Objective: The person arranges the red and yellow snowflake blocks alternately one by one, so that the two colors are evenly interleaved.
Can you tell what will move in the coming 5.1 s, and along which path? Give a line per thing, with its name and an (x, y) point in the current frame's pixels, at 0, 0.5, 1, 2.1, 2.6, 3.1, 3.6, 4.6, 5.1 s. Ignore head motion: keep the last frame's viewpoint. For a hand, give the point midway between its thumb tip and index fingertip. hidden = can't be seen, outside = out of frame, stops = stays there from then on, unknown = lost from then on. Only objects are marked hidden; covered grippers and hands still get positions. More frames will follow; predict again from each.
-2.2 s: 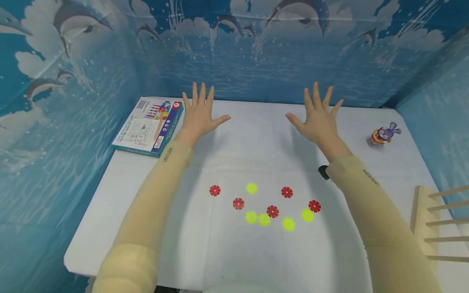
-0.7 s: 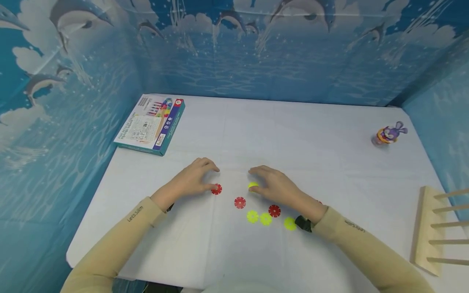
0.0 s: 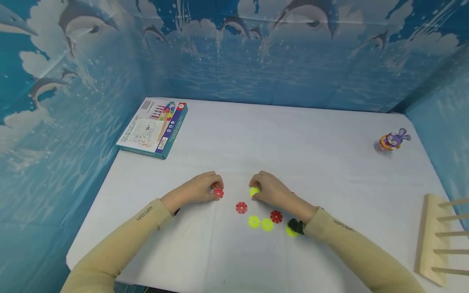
red snowflake block: (218, 193) (218, 191) (219, 168) (217, 164) stops
yellow snowflake block: (254, 191) (253, 191) (236, 170) (226, 163) stops
left hand: (228, 194) (228, 191) (228, 168) (226, 162) (226, 163) (226, 163) (227, 163) (231, 164) (232, 164)
right hand: (259, 193) (258, 192) (242, 167) (234, 161) (234, 161) (234, 163) (234, 163) (240, 168) (246, 200)

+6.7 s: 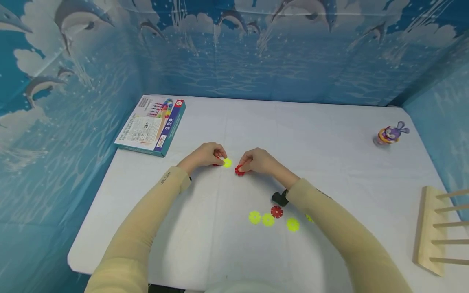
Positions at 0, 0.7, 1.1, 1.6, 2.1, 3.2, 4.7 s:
left hand: (232, 161) (232, 162) (232, 162) (232, 161) (232, 162) (241, 162) (242, 162)
right hand: (247, 169) (246, 162) (245, 162) (245, 162) (246, 162) (246, 162) (287, 184)

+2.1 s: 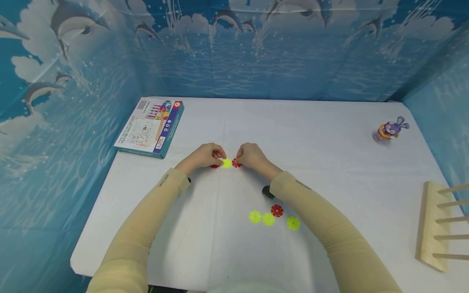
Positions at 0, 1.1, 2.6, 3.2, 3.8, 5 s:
yellow snowflake block: (293, 223) (293, 223) (293, 223) (293, 221) (294, 222) (263, 171)
left hand: (231, 161) (240, 161) stops
right hand: (245, 161) (245, 162) (286, 183) (298, 220) (299, 224) (271, 169)

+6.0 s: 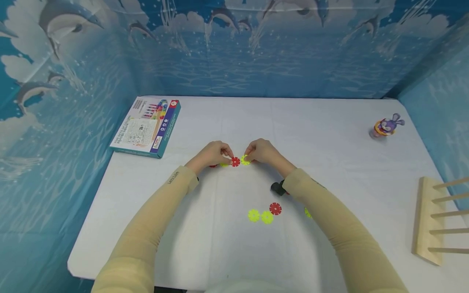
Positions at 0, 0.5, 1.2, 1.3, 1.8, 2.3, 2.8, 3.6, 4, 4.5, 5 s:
red snowflake block: (289, 189) (289, 189) (289, 189) (289, 189) (289, 189) (289, 189) (289, 189) (288, 189) (288, 189) (288, 191) (277, 179)
left hand: (239, 160) (239, 161) (246, 159) (247, 160) stops
right hand: (253, 158) (253, 159) (253, 160) (253, 160) (253, 160) (257, 157) (282, 165) (294, 188) (294, 191) (295, 190) (285, 178)

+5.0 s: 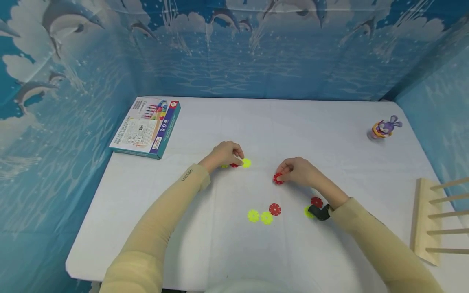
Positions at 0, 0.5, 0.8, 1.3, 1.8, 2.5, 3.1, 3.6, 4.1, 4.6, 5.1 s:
red snowflake block: (278, 178) (262, 163) (259, 163) stops
left hand: (250, 162) (250, 162) (250, 162) (250, 162) (250, 162) (253, 160) (260, 161) stops
right hand: (285, 178) (270, 161) (265, 160) (263, 160) (263, 161) (264, 161) (264, 161) (268, 158) (290, 176) (308, 208) (315, 215)

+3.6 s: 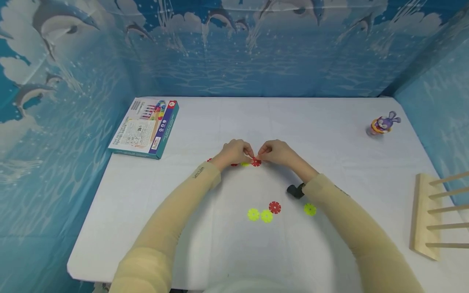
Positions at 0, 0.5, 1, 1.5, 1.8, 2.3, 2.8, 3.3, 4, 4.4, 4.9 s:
yellow snowflake block: (310, 209) (310, 209) (310, 209) (311, 209) (311, 210) (307, 210) (282, 175) (268, 161) stops
left hand: (260, 160) (259, 160) (260, 160) (260, 160) (260, 160) (260, 160) (260, 160) (260, 160) (261, 161) (262, 160) (270, 161)
right hand: (266, 157) (288, 174) (307, 205) (314, 212) (314, 213) (313, 211) (291, 177) (276, 160) stops

